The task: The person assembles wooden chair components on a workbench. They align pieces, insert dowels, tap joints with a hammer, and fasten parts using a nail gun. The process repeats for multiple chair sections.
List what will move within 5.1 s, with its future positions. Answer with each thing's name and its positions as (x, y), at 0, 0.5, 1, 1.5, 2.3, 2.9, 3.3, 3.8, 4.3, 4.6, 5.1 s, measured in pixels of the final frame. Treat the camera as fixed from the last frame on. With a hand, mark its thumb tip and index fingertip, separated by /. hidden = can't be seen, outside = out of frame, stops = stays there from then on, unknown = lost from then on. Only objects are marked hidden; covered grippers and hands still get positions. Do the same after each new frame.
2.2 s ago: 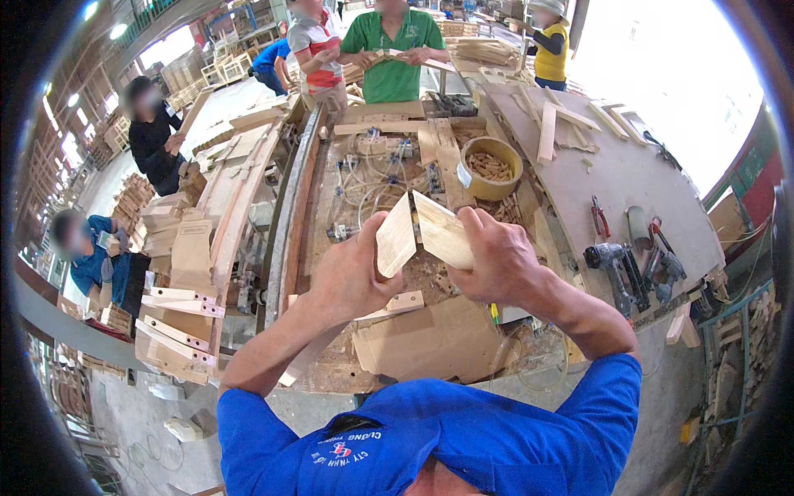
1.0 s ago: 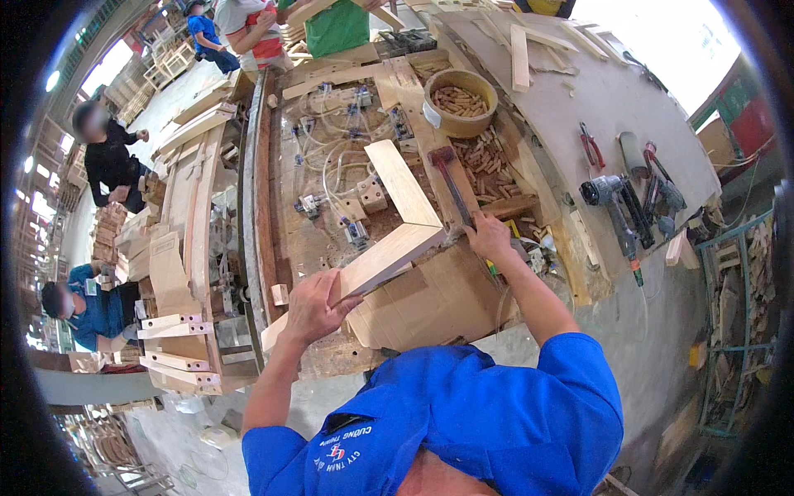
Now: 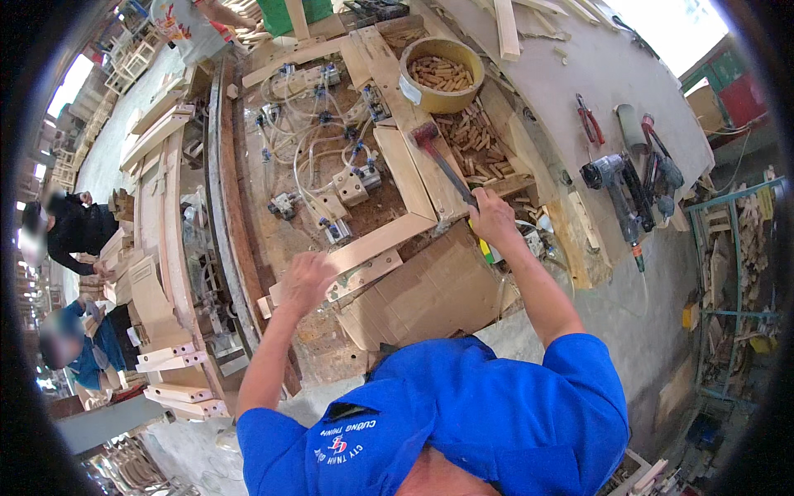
left hand: (333, 279)/(326, 252) (305, 290)/(312, 264) (312, 293)/(314, 268) (290, 207)/(283, 197) (305, 257)/(304, 249) (347, 287)/(344, 278) (372, 295)/(370, 285) stops
right hand: (470, 208)/(476, 196) (471, 208)/(479, 190) (409, 197)/(433, 141) (406, 197)/(427, 140) (506, 235)/(519, 225) (548, 244)/(552, 247) stops

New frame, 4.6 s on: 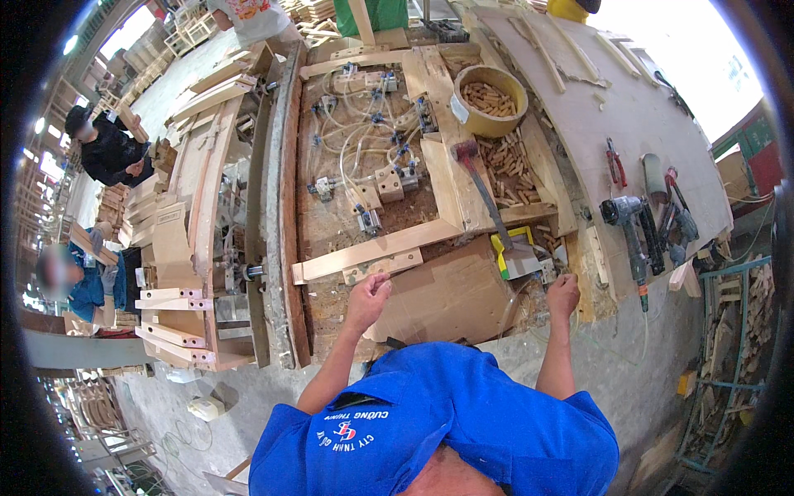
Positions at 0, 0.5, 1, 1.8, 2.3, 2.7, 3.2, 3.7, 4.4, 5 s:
red-headed mallet: (481, 191) (481, 191) (486, 197) (512, 164) (484, 204) (450, 253) (479, 170) (474, 179) stops
gray pneumatic nail gun: (633, 229) (633, 229) (633, 229) (633, 229) (633, 229) (633, 229) (633, 229) (631, 229) (628, 226) (491, 230)
left hand: (389, 283)/(387, 276) (388, 284)/(386, 277) (371, 277)/(365, 270) (361, 271)/(350, 255) (356, 271)/(347, 254) (357, 272)/(348, 254) (358, 272)/(350, 254) (354, 276)/(345, 260) (427, 271)/(425, 261) (472, 240)/(476, 240)
right hand: (561, 274)/(563, 277) (560, 273)/(563, 276) (507, 227)/(515, 219) (513, 187)/(511, 202) (480, 218)/(490, 226) (455, 269)/(466, 269) (480, 188)/(487, 169) (605, 207)/(621, 196) (616, 228)/(620, 219) (473, 222)/(477, 224)

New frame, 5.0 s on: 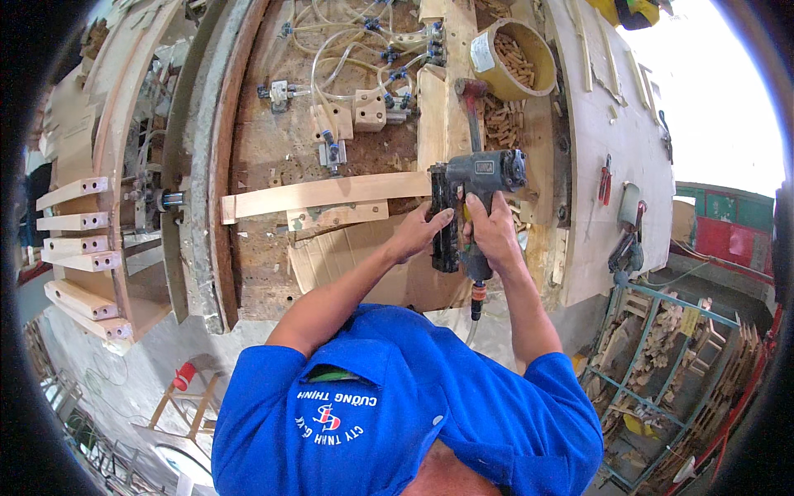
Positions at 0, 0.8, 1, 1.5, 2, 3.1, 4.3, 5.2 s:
long mitered wooden rail: (333, 192) (333, 192) (333, 192) (333, 192) (333, 192) (356, 186) (624, 303) (616, 72)
short mitered wooden piece: (431, 122) (431, 122) (431, 122) (431, 122) (431, 122) (425, 134) (686, 153) (636, 69)
gray pneumatic nail gun: (473, 202) (472, 203) (507, 211) (619, 234) (599, 249) stops
left hand: (453, 210)/(452, 207) (452, 215)/(451, 214) (465, 217)/(462, 213) (272, 104)/(258, 99) (266, 92)/(257, 91) (300, 158)/(283, 173) (492, 215)/(487, 220) (241, 216)/(249, 219)
right hand: (469, 197)/(469, 199) (464, 202)/(468, 202) (508, 206)/(509, 209) (601, 238)/(617, 231) (484, 248)/(508, 230) (484, 278)/(500, 266) (526, 310)/(544, 301) (576, 91)/(578, 98)

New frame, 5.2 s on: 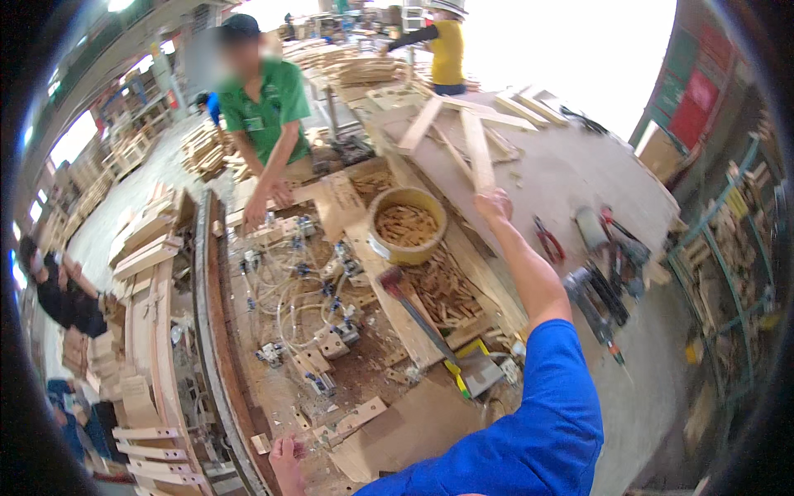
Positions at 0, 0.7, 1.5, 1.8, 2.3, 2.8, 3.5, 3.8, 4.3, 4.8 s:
long mitered wooden rail: (479, 155) (478, 172) stops
long mitered wooden rail: outside outside (191, 493) (308, 493) (369, 451) (370, 444) stops
short mitered wooden piece: outside outside outside (336, 491) (396, 444) (398, 439) stops
small wooden dowel: hidden hidden hidden hidden hidden (447, 303) (435, 407) (429, 423) (430, 425) hidden
left hand: (286, 437)/(294, 438) (290, 456)/(294, 453) outside/(188, 479) (328, 489)/(310, 473) (394, 446)/(382, 428) (392, 451)/(382, 431) stops
right hand: (476, 197)/(486, 198) (491, 245)/(494, 234) (462, 380)/(461, 370) (466, 391)/(466, 380) (466, 320)/(468, 313) (445, 315)/(445, 304) (443, 405)/(441, 401) (433, 419)/(434, 417) (427, 413)/(433, 411) (415, 217)/(411, 208)

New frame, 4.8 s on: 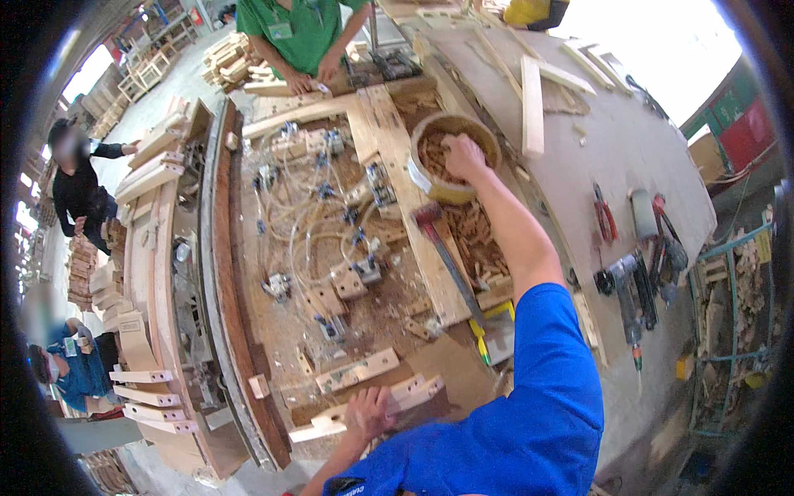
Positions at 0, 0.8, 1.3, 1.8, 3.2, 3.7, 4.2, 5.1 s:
red-headed mallet: (452, 265) (452, 265) (452, 265) (452, 265) (514, 433) (476, 442) (468, 438) (476, 348)
long mitered wooden rail: (366, 402) (362, 401) (370, 401) (366, 400) (347, 405) stops
short mitered wooden piece: (402, 401) (398, 395) (396, 398) (398, 398) (381, 404) (382, 402) stops
small wooden dowel: hidden (457, 342) (439, 381) (441, 378) (424, 388) (424, 388) (424, 388) hidden
left hand: (393, 413)/(387, 390) (388, 404)/(383, 381) (395, 404)/(384, 385) (394, 405)/(384, 385) (378, 411)/(365, 393) (379, 409)/(366, 392) (373, 408)/(362, 391) (362, 410)/(356, 391)
right hand: (447, 154)/(443, 144) (460, 329)/(462, 330) (444, 379)/(444, 373) (439, 377)/(442, 376) (523, 405)/(515, 399) (477, 415)/(473, 412) (477, 409)/(469, 406) (474, 341)/(480, 319)

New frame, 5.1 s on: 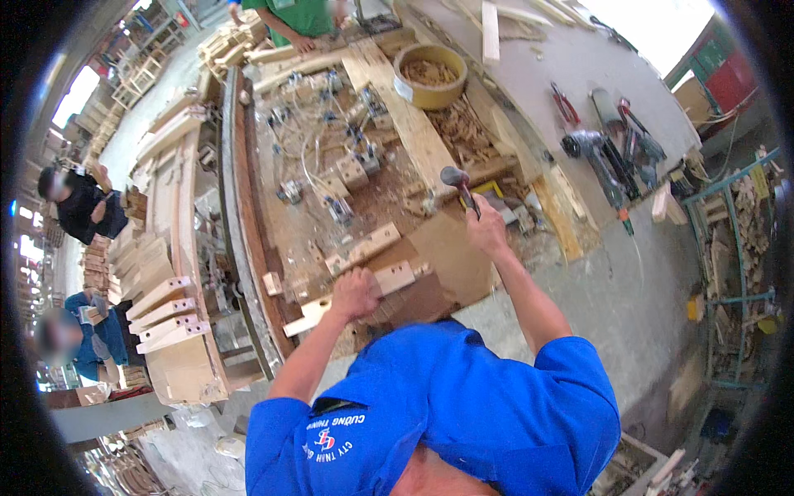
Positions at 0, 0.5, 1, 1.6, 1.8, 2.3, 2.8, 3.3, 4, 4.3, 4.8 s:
red-headed mallet: (469, 201) (452, 165) stops
long mitered wooden rail: (355, 290) (345, 223) (382, 207) (294, 189) (302, 192) (330, 196) (319, 146) (380, 227) (370, 230) (365, 221) (360, 236)
short mitered wooden piece: (386, 284) (363, 215) (410, 178) (380, 148) (387, 152) (392, 166) (379, 128) (371, 125) (406, 156) (404, 156) (405, 162)
left hand: (373, 297)/(367, 276) (372, 251)/(341, 238) (405, 227)/(370, 173) (336, 209)/(290, 166) (335, 212)/(292, 164) (354, 227)/(310, 171) (325, 174)/(294, 115) (371, 269)/(354, 245) (354, 256)/(349, 233) (345, 247)/(342, 223) (319, 269)/(320, 244)
right hand: (470, 208)/(474, 191) (394, 220)/(389, 200) (400, 204)/(401, 158) (414, 184)/(392, 110) (424, 189)/(405, 122) (436, 205)/(414, 137) (391, 166)/(392, 106) (388, 193)/(397, 189) (467, 195)/(471, 178) stops

